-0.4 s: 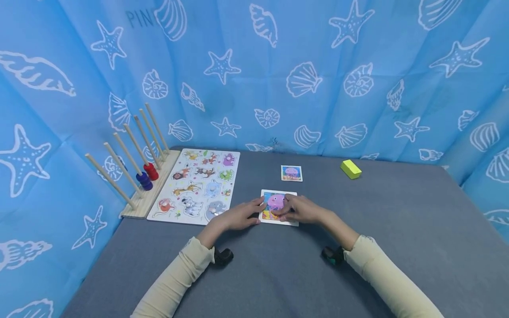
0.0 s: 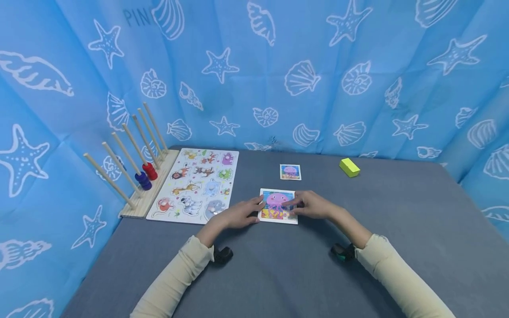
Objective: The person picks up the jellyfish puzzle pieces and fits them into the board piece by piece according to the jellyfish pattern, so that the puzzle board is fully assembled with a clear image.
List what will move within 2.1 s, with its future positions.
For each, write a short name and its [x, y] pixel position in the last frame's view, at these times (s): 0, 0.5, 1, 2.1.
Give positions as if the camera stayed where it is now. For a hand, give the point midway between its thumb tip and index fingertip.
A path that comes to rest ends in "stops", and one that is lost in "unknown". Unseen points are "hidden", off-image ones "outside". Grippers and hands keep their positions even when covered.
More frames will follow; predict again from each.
colorful jellyfish puzzle piece: hidden [361, 244] [361, 242] [304, 217]
right hand: [292, 210] [350, 226] [364, 243] [310, 218]

